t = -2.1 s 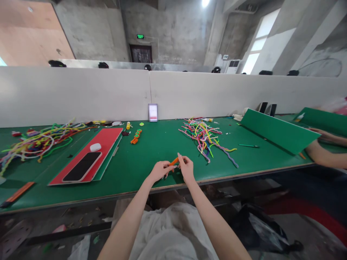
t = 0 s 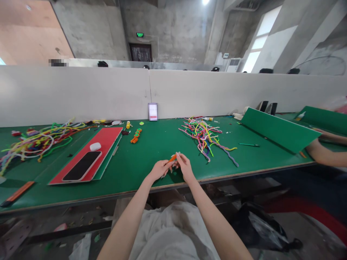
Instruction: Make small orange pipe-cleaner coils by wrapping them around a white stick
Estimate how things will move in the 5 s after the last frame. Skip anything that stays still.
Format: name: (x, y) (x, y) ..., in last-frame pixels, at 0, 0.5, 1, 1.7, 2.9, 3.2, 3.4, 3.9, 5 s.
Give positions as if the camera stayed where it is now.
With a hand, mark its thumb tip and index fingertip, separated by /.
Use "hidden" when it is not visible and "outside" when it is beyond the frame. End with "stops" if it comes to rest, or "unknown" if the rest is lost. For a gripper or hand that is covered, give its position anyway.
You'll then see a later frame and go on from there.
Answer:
right hand: (177, 155)/(174, 157) (178, 155)/(179, 161) (178, 155)/(175, 157) (178, 155)/(176, 159) (178, 155)/(180, 163) stops

